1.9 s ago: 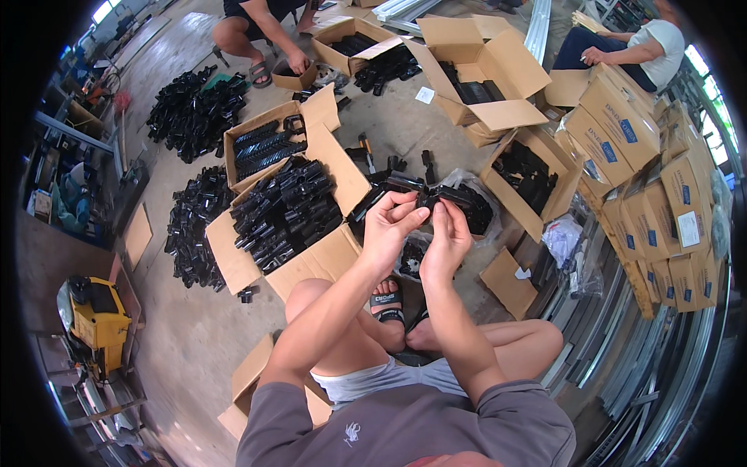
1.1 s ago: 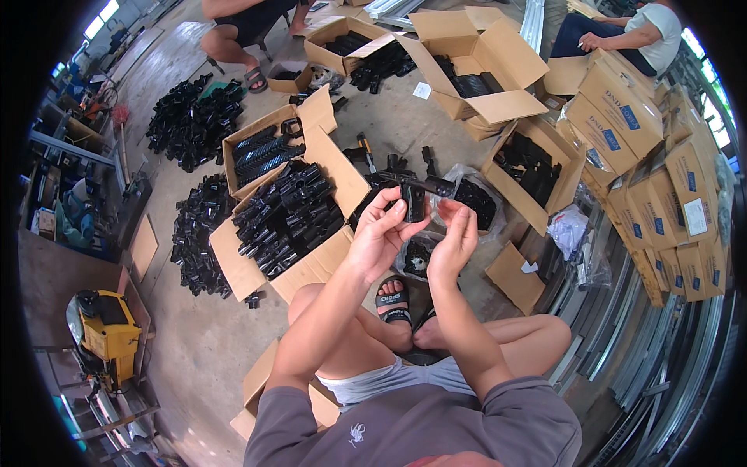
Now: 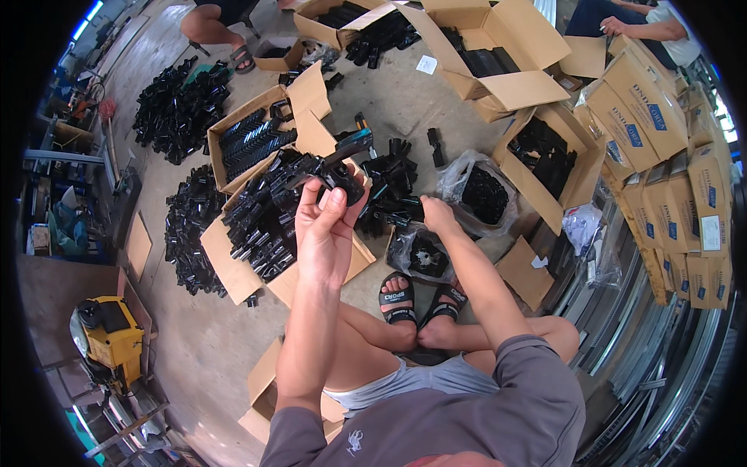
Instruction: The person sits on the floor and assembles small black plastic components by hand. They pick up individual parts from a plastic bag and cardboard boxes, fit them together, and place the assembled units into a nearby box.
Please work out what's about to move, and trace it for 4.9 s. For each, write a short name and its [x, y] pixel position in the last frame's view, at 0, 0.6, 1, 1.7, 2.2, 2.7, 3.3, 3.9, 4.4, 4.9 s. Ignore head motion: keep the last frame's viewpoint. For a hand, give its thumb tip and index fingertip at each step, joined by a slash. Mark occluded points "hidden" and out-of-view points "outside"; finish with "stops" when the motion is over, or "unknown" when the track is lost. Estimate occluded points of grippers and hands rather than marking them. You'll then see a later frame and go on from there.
black pipe joint assembly: [334, 170] [362, 185] [384, 182] [399, 181] [426, 220] [441, 245] [449, 250] [456, 265] [465, 267] [464, 266]
black half-shell clamp piece: [437, 147] [437, 147] [439, 139] [440, 145] [508, 187] [482, 273] [480, 275] [474, 282] [480, 279] [479, 277]
left hand: [335, 193]/[335, 174] [376, 213]/[356, 182] [401, 205]/[383, 174] [411, 204]/[401, 178] [430, 247]/[432, 209] [439, 267]/[442, 239] [447, 276]/[454, 248] [458, 290]/[466, 239] [461, 282]/[472, 250] [471, 283]/[471, 248]
right hand: [428, 210]/[425, 203] [481, 171]/[480, 168] [438, 154]/[444, 154] [445, 152]/[441, 149] [496, 216]/[486, 192] [476, 267]/[484, 238] [472, 276]/[478, 241] [471, 279]/[475, 245] [474, 280]/[484, 239] [471, 273]/[483, 243]

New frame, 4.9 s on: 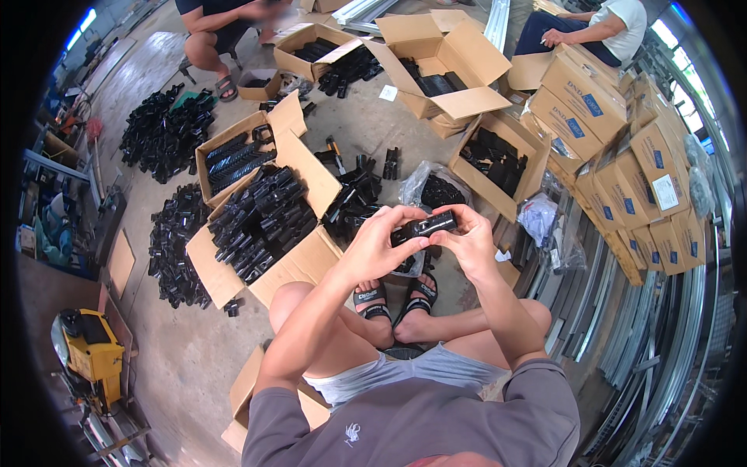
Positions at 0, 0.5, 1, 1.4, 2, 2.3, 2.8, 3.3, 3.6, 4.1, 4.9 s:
black pipe joint assembly: [420, 230] [419, 231] [410, 228] [408, 225] [413, 223] [407, 220] [393, 207] [394, 202] [393, 203] [397, 207] [389, 218]
black half-shell clamp piece: [430, 224] [427, 227] [417, 223] [415, 221] [419, 220] [413, 217] [400, 203] [399, 198] [398, 200] [402, 204] hidden
left hand: [427, 242]/[424, 214] [425, 246]/[422, 219] [415, 242]/[414, 214] [411, 240]/[412, 212] [419, 238]/[418, 210] [411, 234]/[409, 207] [397, 218]/[393, 193] [397, 214]/[393, 190] [396, 214]/[392, 190] [396, 222]/[391, 200] [396, 231]/[395, 207]
right hand: [427, 236]/[435, 213] [426, 239]/[432, 215] [424, 236]/[425, 208] [421, 234]/[424, 208] [425, 233]/[426, 207] [432, 224]/[427, 196] [444, 206]/[444, 204] [430, 211]/[434, 211] [436, 208]/[439, 207] [431, 192]/[435, 183] [406, 219]/[404, 214]

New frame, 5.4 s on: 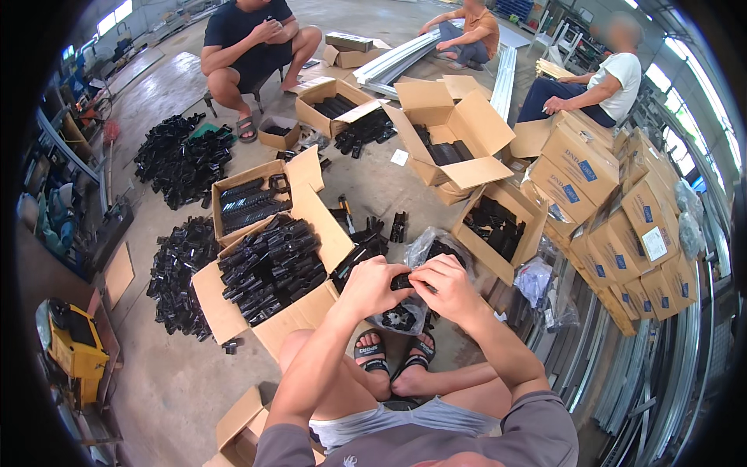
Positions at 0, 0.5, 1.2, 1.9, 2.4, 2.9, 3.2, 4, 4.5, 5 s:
black pipe joint assembly: [402, 281] [401, 282] [406, 272] [418, 261] [406, 259] [392, 247] [387, 246] [408, 257] stops
black half-shell clamp piece: hidden hidden [410, 269] [421, 259] [410, 254] [395, 243] [390, 242] [412, 253] stops
left hand: [407, 292]/[407, 272] [406, 293]/[406, 272] [417, 285]/[408, 259] [413, 270]/[413, 258] [400, 265]/[402, 256] [382, 247]/[390, 249] [377, 246]/[384, 246] [405, 266]/[399, 250] stops
right hand: [417, 284]/[416, 278] [416, 285]/[416, 280] [427, 267]/[426, 253] [428, 247]/[426, 244] [427, 242]/[423, 239] [395, 316]/[398, 312] [394, 321]/[396, 316] [417, 266]/[416, 257] [411, 267]/[408, 261] [412, 271]/[410, 263]

